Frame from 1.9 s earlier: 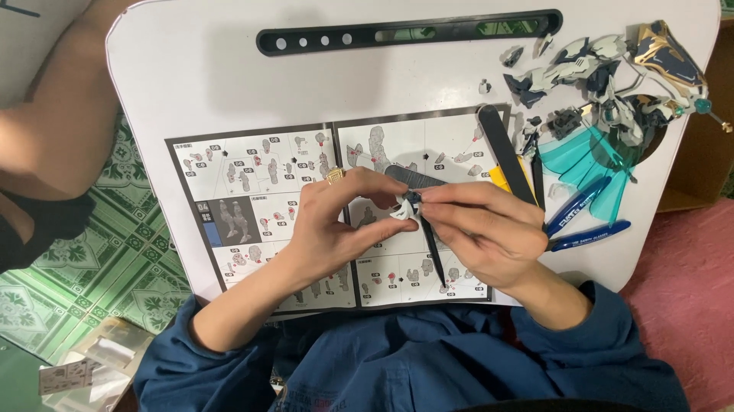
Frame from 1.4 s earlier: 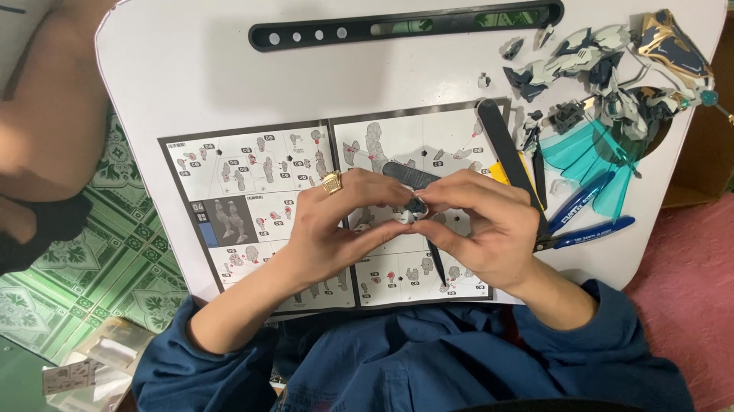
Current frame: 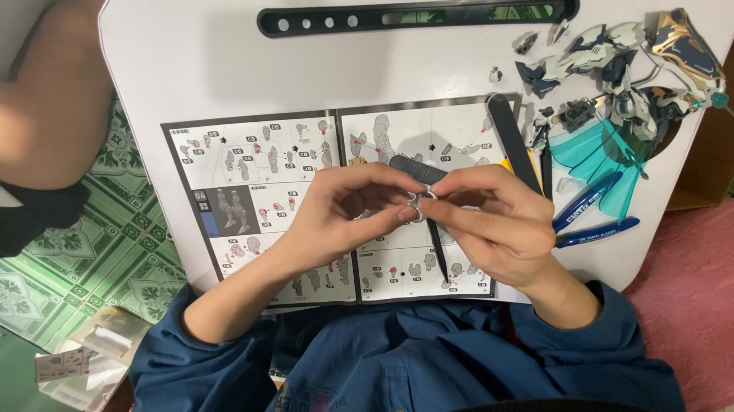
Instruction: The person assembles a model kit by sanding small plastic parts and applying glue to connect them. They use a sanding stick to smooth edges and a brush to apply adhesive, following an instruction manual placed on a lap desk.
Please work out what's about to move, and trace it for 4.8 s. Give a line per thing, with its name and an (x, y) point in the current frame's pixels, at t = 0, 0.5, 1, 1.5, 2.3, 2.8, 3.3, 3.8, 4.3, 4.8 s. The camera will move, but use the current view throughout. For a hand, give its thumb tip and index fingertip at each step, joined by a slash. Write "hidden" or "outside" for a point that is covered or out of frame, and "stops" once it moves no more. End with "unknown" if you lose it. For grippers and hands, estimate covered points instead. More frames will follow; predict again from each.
left hand: (414, 214)/(425, 189) (420, 220)/(424, 193) (422, 225)/(424, 205) (421, 223)/(423, 206) (420, 220)/(422, 196) (420, 219)/(425, 199) (418, 219)/(426, 205) (427, 227)/(429, 202) (421, 220)/(425, 197) (414, 204)/(419, 188)
right hand: (434, 202)/(426, 208) (435, 210)/(436, 197) (436, 216)/(436, 200) (432, 215)/(434, 203) (426, 213)/(434, 196) (435, 216)/(437, 196) (435, 216)/(439, 206) (443, 219)/(444, 202) (441, 218)/(439, 197) (428, 204)/(428, 191)

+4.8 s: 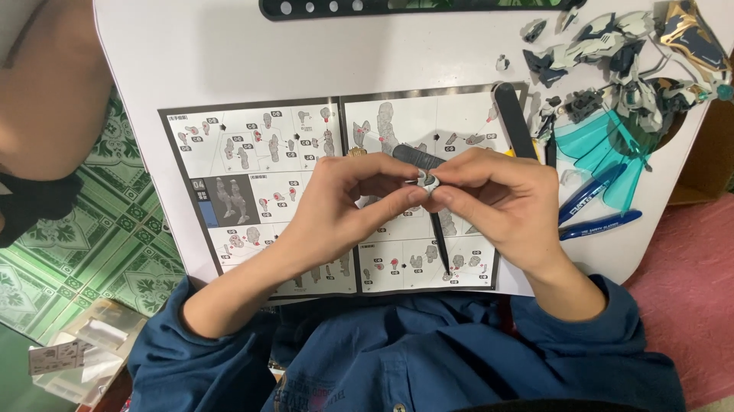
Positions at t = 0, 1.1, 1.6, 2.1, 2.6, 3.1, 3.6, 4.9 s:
small white and navy model part: (427, 183) (426, 197) (427, 202) (431, 213) (437, 212) (429, 215) (405, 187) (412, 238)
black hobby knife: (437, 225) (437, 225) (437, 225) (437, 225) (437, 225) (437, 225) (439, 221) (555, 276)
left hand: (420, 192)/(425, 176) (426, 215)/(426, 177) (420, 214)/(422, 189) (422, 215)/(428, 196) (424, 210)/(428, 202) (428, 226)/(428, 195) (393, 191)/(405, 165) (407, 255)/(422, 223)
right hand: (432, 193)/(433, 179) (440, 200)/(446, 185) (436, 206)/(442, 187) (435, 206)/(443, 195) (440, 222)/(451, 198) (441, 218)/(446, 202) (420, 203)/(421, 167) (467, 255)/(453, 236)

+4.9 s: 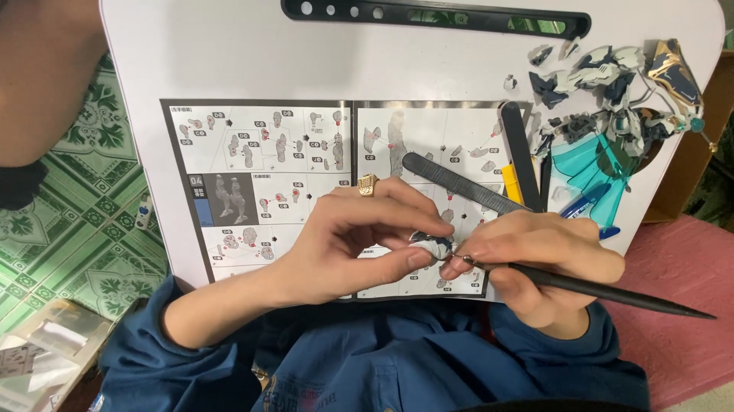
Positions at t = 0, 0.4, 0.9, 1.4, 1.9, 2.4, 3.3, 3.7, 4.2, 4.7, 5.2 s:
small white and navy model part: (432, 245) (431, 240) (432, 238) (429, 237) (430, 238) (428, 237) stops
black hobby knife: (579, 285) (561, 290) (556, 292) (552, 292) (556, 289) (543, 295) (535, 301) (531, 299) (533, 292) stops
left hand: (427, 261)/(444, 231) (427, 258)/(438, 229) (429, 258)/(435, 230) (427, 258)/(433, 228) (429, 261)/(432, 230) (424, 259)/(428, 228) (426, 260)/(428, 226) stops
right hand: (489, 263)/(473, 245) (482, 275)/(473, 241) (477, 275)/(470, 242) (474, 276)/(468, 245) (484, 278)/(475, 250) (475, 281)/(466, 249) (476, 285)/(473, 251) (477, 281)/(473, 249) (477, 277)/(469, 247) stops

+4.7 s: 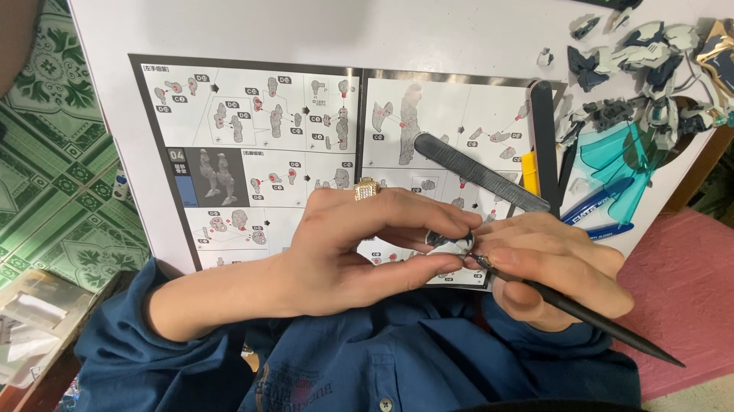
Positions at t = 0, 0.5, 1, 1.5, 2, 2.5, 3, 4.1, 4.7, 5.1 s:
right hand: (509, 288)/(493, 250) (508, 289)/(497, 254) (504, 286)/(490, 250) (511, 293)/(507, 258) (506, 287)/(502, 255) (507, 286)/(496, 252) (509, 291)/(500, 256) (508, 287)/(494, 253) (502, 277)/(491, 249) (543, 288)/(521, 250)

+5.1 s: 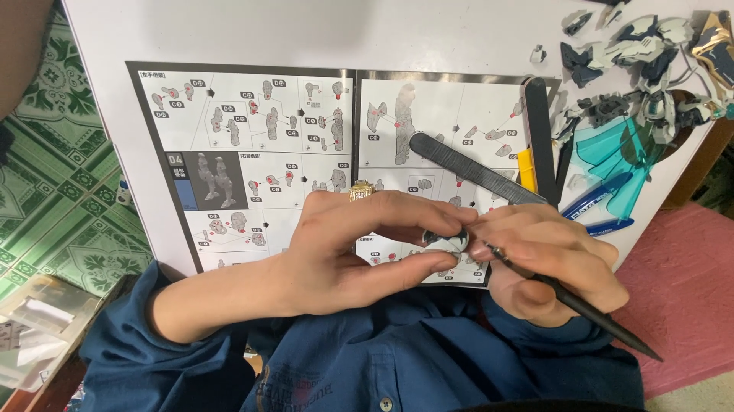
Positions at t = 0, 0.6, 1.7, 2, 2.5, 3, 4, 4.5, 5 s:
small white and navy model part: (446, 241) (448, 236) (460, 252) (456, 256) (452, 255) (451, 253) (449, 249) (447, 246) (447, 242)
black hobby knife: (568, 298) (595, 320) (592, 316) (591, 316) (590, 314) (587, 322) (572, 329) (570, 332) (542, 286)
left hand: (447, 269)/(452, 226) (449, 261)/(452, 217) (451, 276)/(463, 229) (444, 275)/(461, 230) (446, 267)/(461, 230) (446, 267)/(458, 228) (444, 264)/(457, 225) (442, 259)/(456, 226) (437, 255)/(455, 213)
right hand: (533, 284)/(513, 247) (558, 297)/(558, 250) (503, 288)/(490, 259) (510, 293)/(492, 259) (508, 293)/(486, 259) (502, 293)/(482, 260) (496, 288)/(481, 257) (491, 289)/(477, 261) (462, 252)/(483, 229)

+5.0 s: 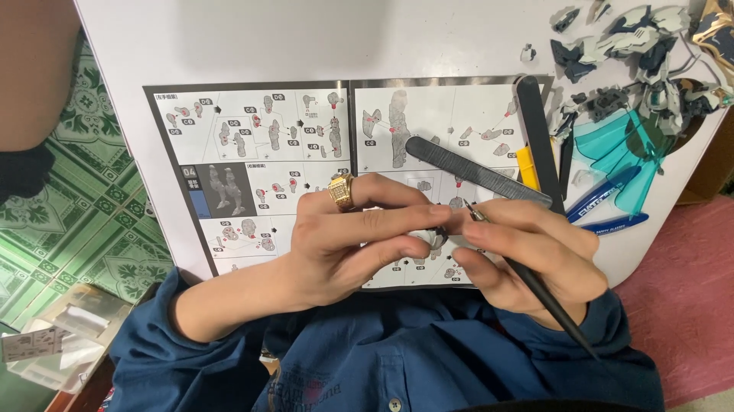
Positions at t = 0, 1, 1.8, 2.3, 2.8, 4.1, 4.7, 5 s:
small white and navy model part: (431, 237) (428, 205) (423, 199) (407, 165) (398, 140) (416, 157) (406, 148) (391, 135)
black hobby knife: (531, 279) (527, 245) (553, 225) (539, 228) (536, 230) (440, 201) (445, 192) (445, 192)
left hand: (422, 250)/(438, 209) (428, 220)/(439, 191) (419, 207)/(427, 190) (402, 176)/(408, 160) (402, 154)/(407, 119) (411, 161)/(421, 149) (406, 150)/(423, 138) (388, 145)/(406, 121)
right hand: (453, 248)/(471, 224) (441, 217)/(460, 189) (500, 183)/(484, 164) (493, 178)/(481, 160) (490, 180)/(476, 163) (462, 154)/(447, 144) (499, 156)/(482, 148) (606, 152)/(607, 135)

